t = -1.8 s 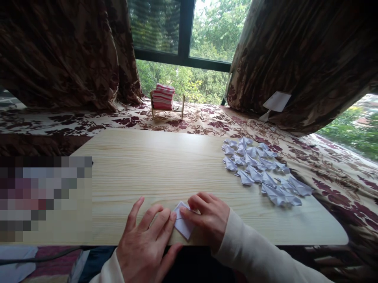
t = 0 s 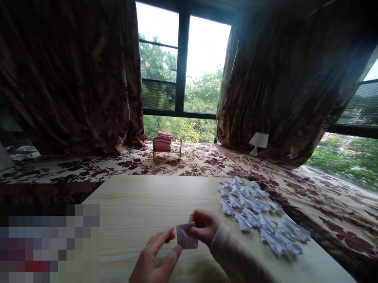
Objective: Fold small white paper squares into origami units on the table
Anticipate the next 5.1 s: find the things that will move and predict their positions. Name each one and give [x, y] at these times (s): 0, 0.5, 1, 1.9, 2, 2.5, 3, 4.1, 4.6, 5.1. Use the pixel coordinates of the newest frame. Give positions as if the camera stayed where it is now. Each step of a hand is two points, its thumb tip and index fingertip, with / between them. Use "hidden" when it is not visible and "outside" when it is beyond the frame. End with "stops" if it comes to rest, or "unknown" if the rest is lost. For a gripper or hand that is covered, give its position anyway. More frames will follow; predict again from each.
folded white paper square: [187, 236] [180, 198] [178, 202] [179, 206] [179, 204] [180, 203] [181, 202] [176, 198] [180, 202] [182, 202]
left hand: [177, 247]/[178, 229] [183, 193]/[184, 195] [184, 198]/[184, 200] [184, 202]/[183, 206] [184, 201]/[183, 204] [184, 198]/[183, 200] [183, 197]/[183, 198] [176, 194]/[175, 194] [180, 196]/[180, 196] [186, 198]/[185, 197]
right hand: [186, 234]/[190, 230] [183, 192]/[181, 192] [184, 199]/[183, 194] [183, 200]/[182, 201] [183, 199]/[182, 202] [186, 198]/[182, 200] [187, 193]/[183, 193] [183, 200]/[179, 197] [185, 195]/[183, 197] [185, 193]/[185, 191]

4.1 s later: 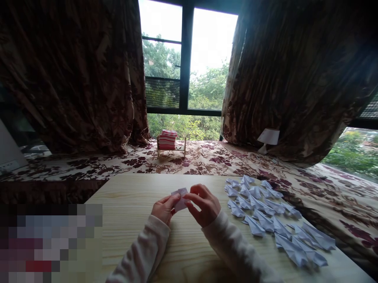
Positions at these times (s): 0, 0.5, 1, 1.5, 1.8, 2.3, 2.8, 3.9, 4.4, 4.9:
folded white paper square: [180, 199] [185, 203] [187, 203] [189, 207] [184, 201] [186, 198] [181, 200] [183, 201] stops
left hand: [181, 194]/[180, 194] [184, 197]/[184, 196] [191, 199]/[190, 198] [192, 203]/[192, 201] [186, 198]/[185, 197] [186, 198]/[185, 198] [183, 194]/[182, 197] [186, 196]/[185, 196] [188, 199]/[187, 196] [188, 201]/[188, 200]
right hand: [188, 201]/[183, 198] [190, 196]/[188, 197] [190, 194]/[190, 192] [190, 194]/[191, 202] [190, 196]/[190, 200] [193, 196]/[191, 195] [187, 209]/[184, 192] [190, 197]/[190, 200] [190, 197]/[191, 201] [193, 193]/[191, 200]

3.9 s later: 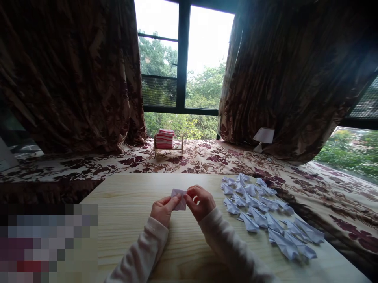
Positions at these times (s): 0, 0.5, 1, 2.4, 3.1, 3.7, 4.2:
folded white paper square: [180, 200] [179, 200] [181, 201] [183, 207] [182, 202] [186, 204] [187, 199]
left hand: [182, 195]/[182, 195] [184, 197]/[183, 195] [184, 199]/[184, 198] [187, 204]/[187, 202] [186, 197]/[187, 197] [187, 199]/[189, 200] [189, 201]/[189, 207]
right hand: [186, 196]/[186, 199] [186, 195]/[187, 199] [189, 191]/[188, 198] [189, 199]/[187, 204] [185, 195]/[186, 200] [186, 192]/[189, 202] [191, 189]/[192, 200]

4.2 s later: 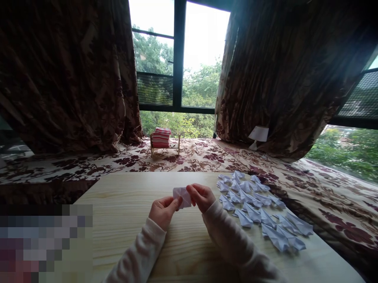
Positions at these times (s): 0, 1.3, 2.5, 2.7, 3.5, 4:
folded white paper square: [182, 197] [176, 201] [177, 201] [176, 200] [173, 197] [173, 199]
left hand: [185, 199]/[185, 205] [182, 197]/[181, 196] [179, 198]/[180, 203] [179, 195]/[180, 196] stops
right hand: [187, 187]/[188, 198] [185, 198]/[182, 200] [181, 197]/[184, 201] [181, 195]/[184, 200] [183, 197]/[177, 190] [183, 198]/[176, 195]

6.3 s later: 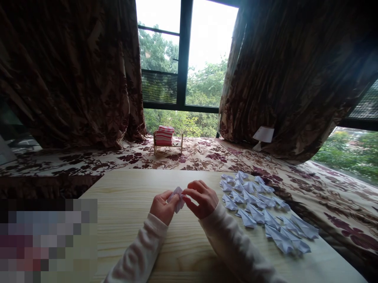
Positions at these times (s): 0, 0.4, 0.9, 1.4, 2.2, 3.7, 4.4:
left hand: [180, 194]/[182, 197] [181, 195]/[184, 201] [183, 197]/[186, 203] [183, 196]/[186, 202] [183, 194]/[184, 199] [179, 189]/[179, 188] [188, 198]/[186, 201]
right hand: [185, 197]/[182, 196] [185, 196]/[182, 199] [188, 194]/[186, 193] [189, 194]/[187, 195] [190, 198]/[188, 200] [179, 196]/[183, 202] [187, 193]/[187, 195]

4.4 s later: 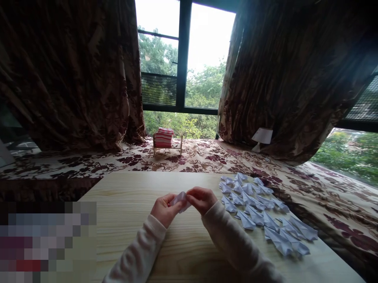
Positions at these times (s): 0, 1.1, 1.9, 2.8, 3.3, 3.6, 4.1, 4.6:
left hand: [187, 201]/[185, 203] [184, 196]/[185, 194] [181, 194]/[183, 194] [180, 195]/[180, 201] [181, 195]/[180, 195] [181, 194]/[182, 194] [180, 193]/[180, 194] [181, 195]/[183, 198]
right hand: [186, 195]/[186, 197] [187, 196]/[186, 198] [187, 199]/[183, 202] [182, 197]/[184, 201] [187, 197]/[182, 189] [187, 201]/[179, 193] [184, 198]/[179, 196] [185, 196]/[183, 198]

